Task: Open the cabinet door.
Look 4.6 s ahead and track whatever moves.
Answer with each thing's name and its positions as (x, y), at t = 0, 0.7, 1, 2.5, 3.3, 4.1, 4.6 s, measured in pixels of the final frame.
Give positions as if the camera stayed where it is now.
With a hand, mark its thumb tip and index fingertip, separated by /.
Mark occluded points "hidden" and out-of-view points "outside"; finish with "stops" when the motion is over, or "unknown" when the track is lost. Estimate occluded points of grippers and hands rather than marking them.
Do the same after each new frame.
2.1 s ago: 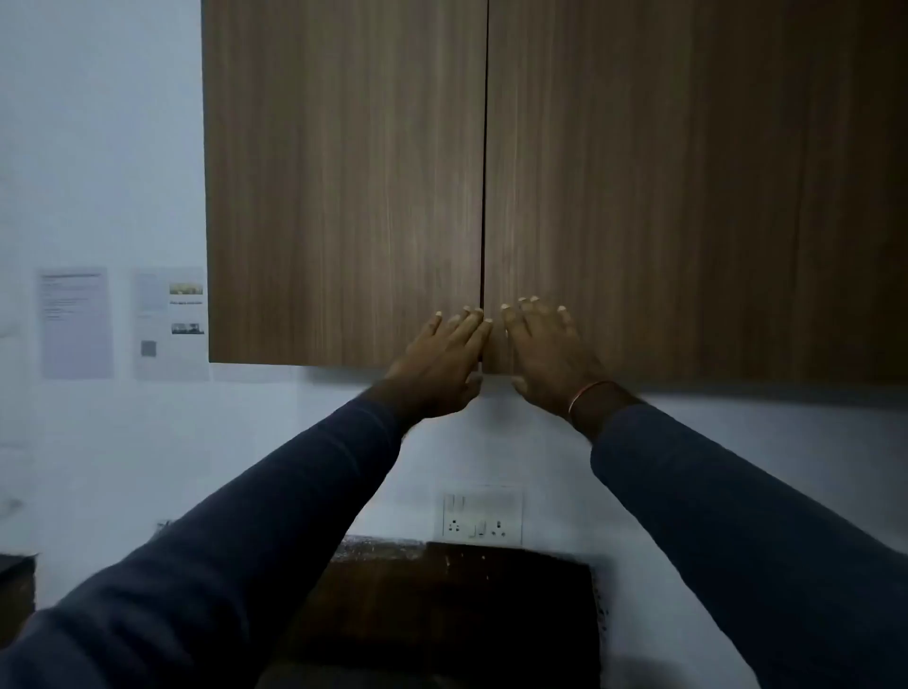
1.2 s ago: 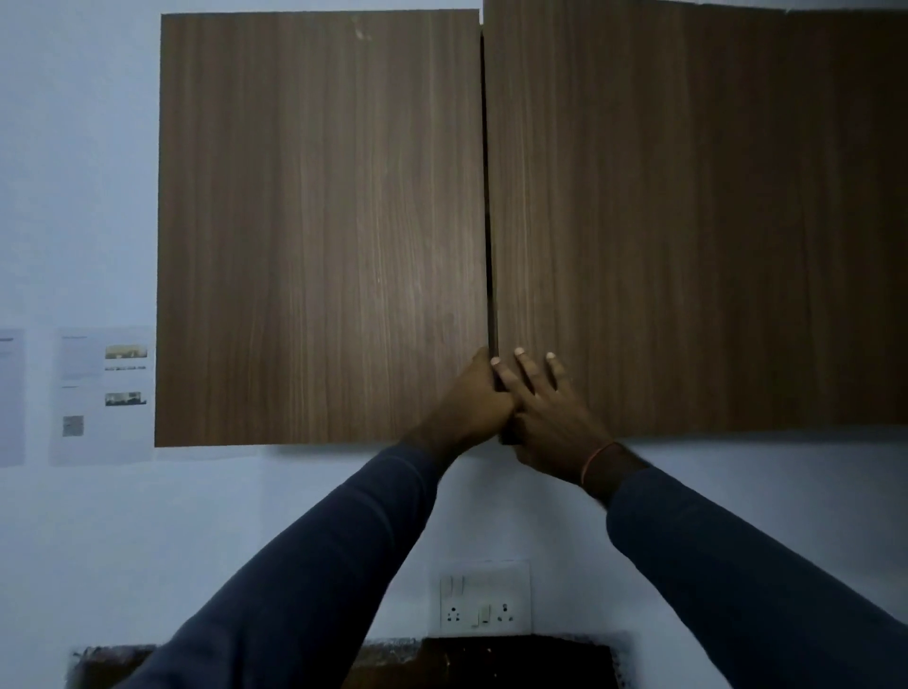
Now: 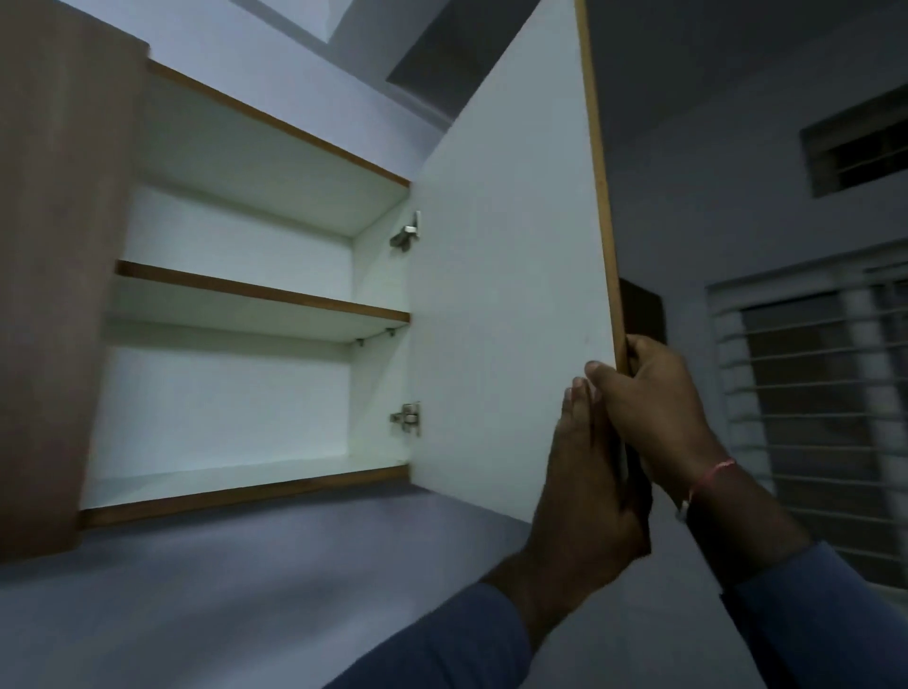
wooden cabinet door: (511, 277) (535, 293) (545, 292) hidden hidden hidden hidden
wooden cabinet door: (57, 284) (57, 284) (57, 284) outside hidden hidden hidden
left hand: (646, 460)/(594, 383) (610, 425)/(608, 405) (449, 414)/(434, 422) outside unknown
right hand: (589, 358)/(589, 340) (666, 368)/(668, 371) (487, 367)/(482, 393) outside unknown

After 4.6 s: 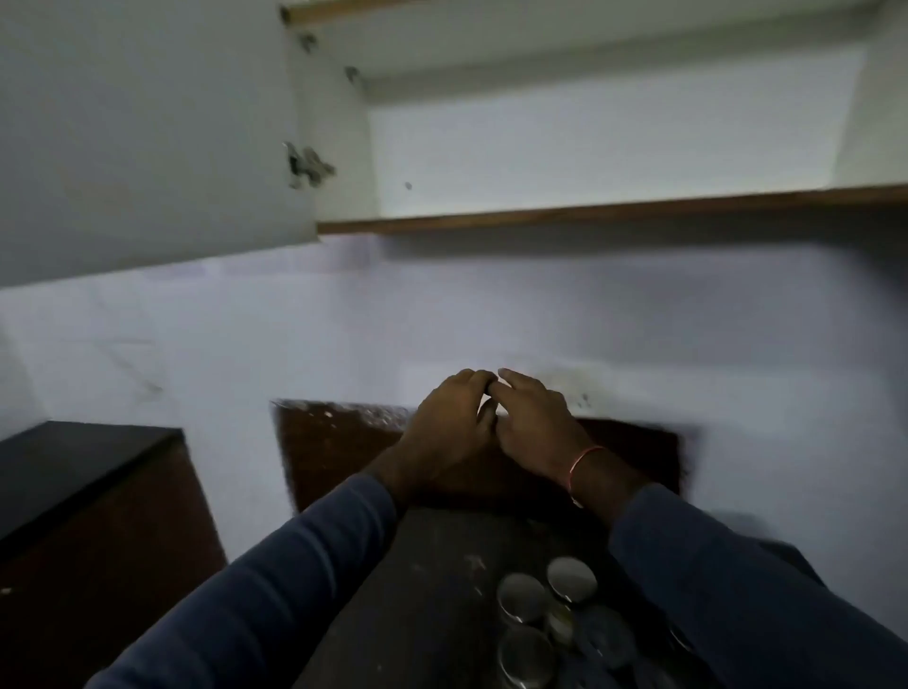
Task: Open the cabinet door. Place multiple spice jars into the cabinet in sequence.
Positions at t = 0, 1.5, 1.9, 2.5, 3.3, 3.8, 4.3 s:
steel-lidded black pepper jar: hidden outside (637, 669) (581, 630) (531, 485) (511, 117) (494, 164)
left hand: (489, 399)/(493, 383) outside (593, 640)/(618, 661) (567, 620)/(583, 645) (507, 480)/(528, 474) (492, 115)/(476, 62) (498, 193)/(459, 110)
right hand: (500, 415)/(481, 382) outside (645, 657)/(653, 624) (608, 613)/(625, 585) (551, 474)/(568, 439) (516, 99)/(529, 48) (495, 153)/(500, 119)

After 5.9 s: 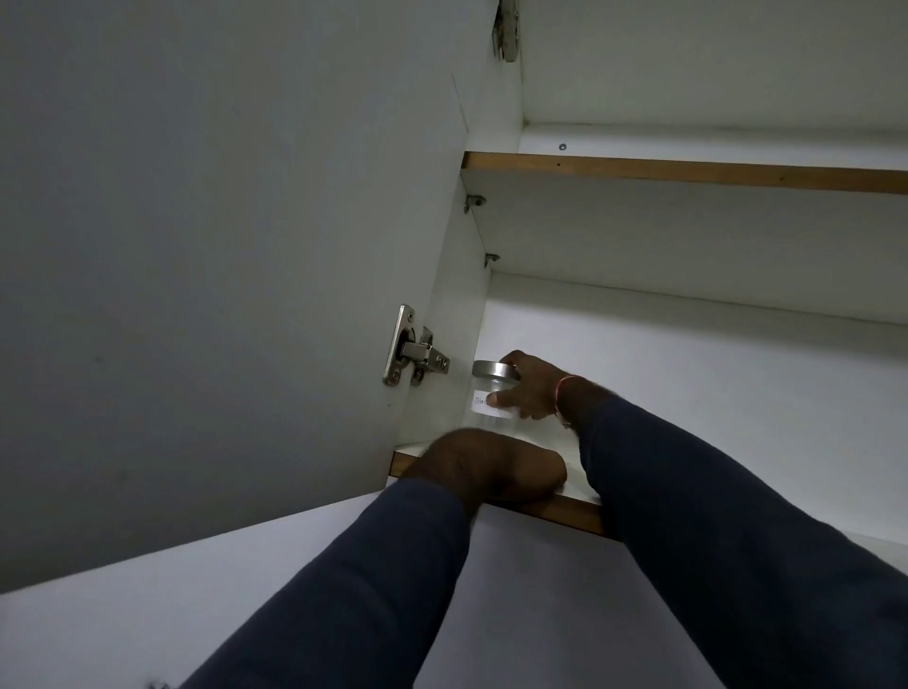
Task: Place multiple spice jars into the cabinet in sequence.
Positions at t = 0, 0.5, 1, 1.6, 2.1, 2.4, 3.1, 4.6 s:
steel-lidded black pepper jar: (495, 398) (573, 425) (571, 423) (587, 439) stops
right hand: (489, 403)/(501, 374) (568, 421)/(579, 389) (565, 408)/(609, 351) outside unknown

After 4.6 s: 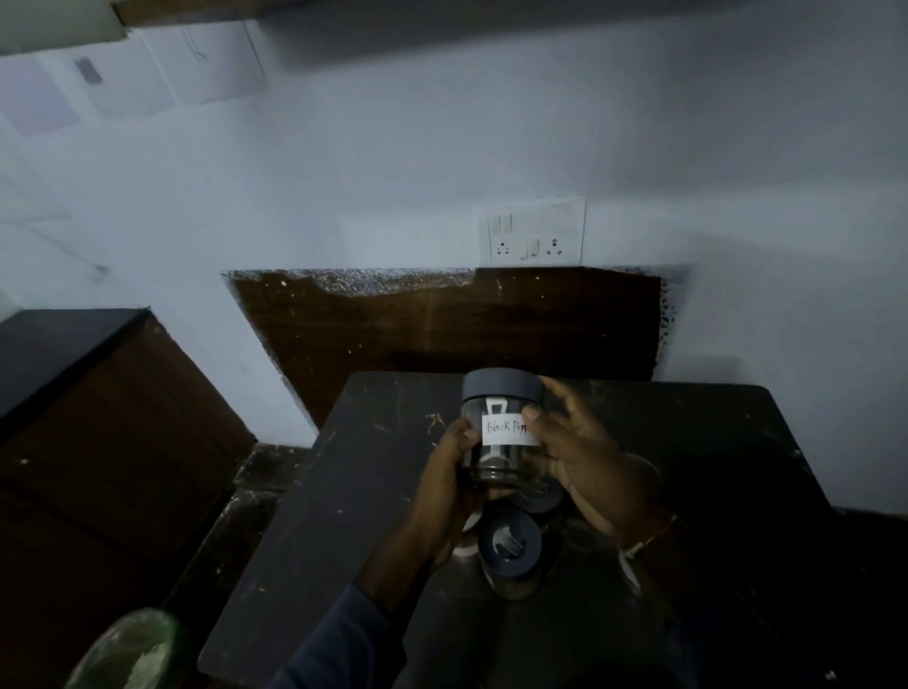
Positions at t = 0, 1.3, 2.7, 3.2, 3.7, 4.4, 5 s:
grey-lidded black pepper jar: (502, 428) outside outside outside outside outside hidden
left hand: (483, 430)/(502, 418) outside unknown
right hand: (525, 409)/(529, 374) outside outside outside outside outside (506, 546)/(501, 530)

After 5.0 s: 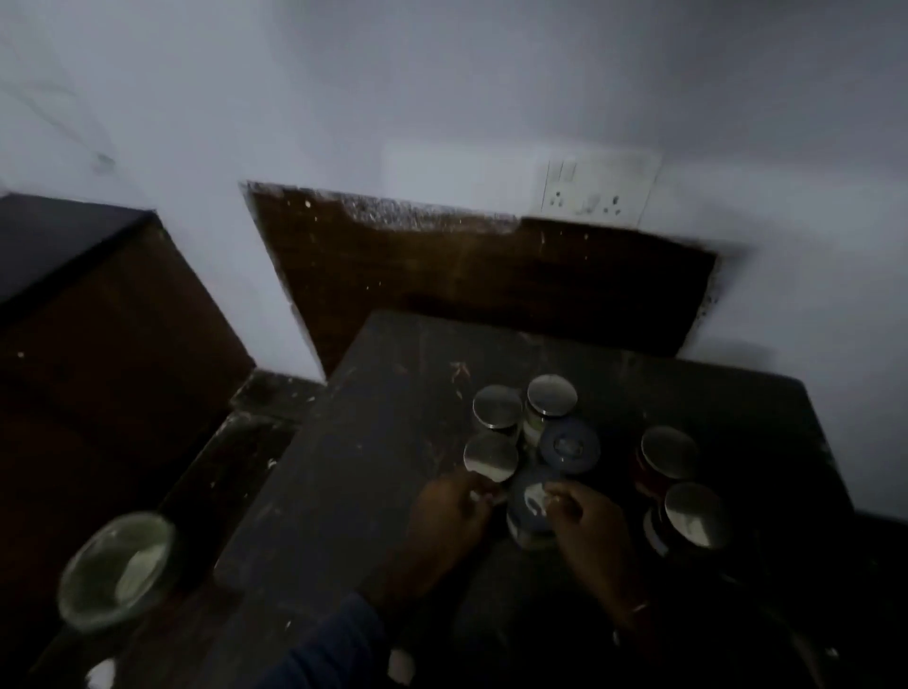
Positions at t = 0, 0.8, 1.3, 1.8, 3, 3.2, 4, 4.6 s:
grey-lidded jar of yellowish powder: (535, 507) (534, 507) (532, 482) (556, 520) (555, 507) stops
steel-lidded cinnamon jar: (491, 462) (491, 462) (491, 462) (493, 464) (522, 436) (519, 419) outside outside
left hand: (488, 497)/(497, 486) (496, 510)/(492, 489) (504, 466)/(527, 477) (505, 490)/(480, 433) (499, 406)/(501, 385) (496, 413)/(497, 375) outside outside
right hand: (547, 505)/(540, 489) (509, 515)/(547, 451) (559, 459)/(569, 418) (532, 542)/(567, 479) (555, 420)/(525, 409) (552, 400)/(519, 397) outside outside

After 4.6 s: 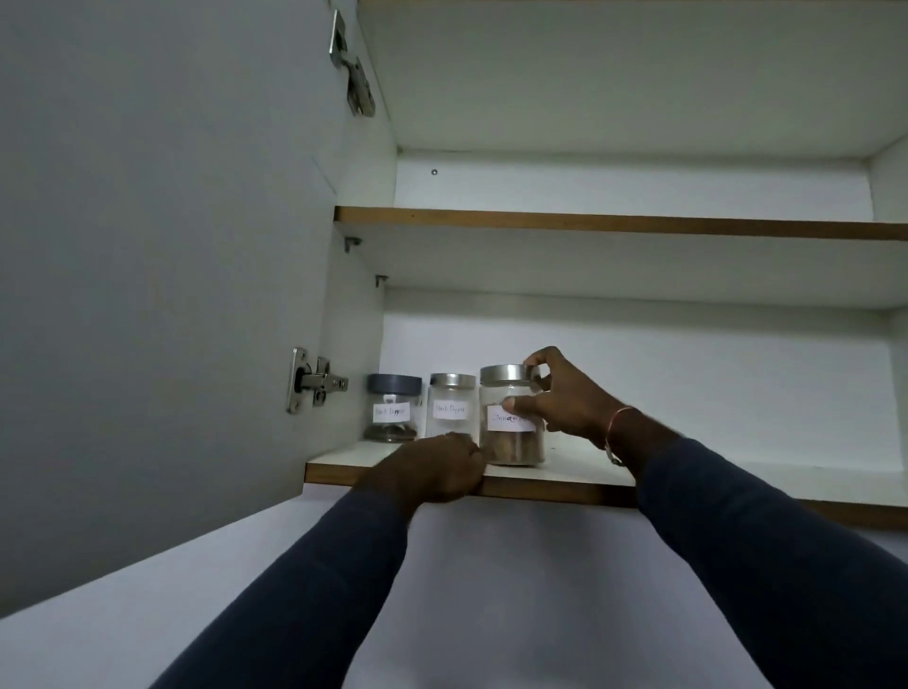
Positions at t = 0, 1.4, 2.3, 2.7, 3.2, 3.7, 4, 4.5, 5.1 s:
steel-lidded cloves jar: outside outside outside outside outside outside outside outside (610, 422)
right hand: (505, 404)/(524, 371) (495, 429)/(503, 454) unknown

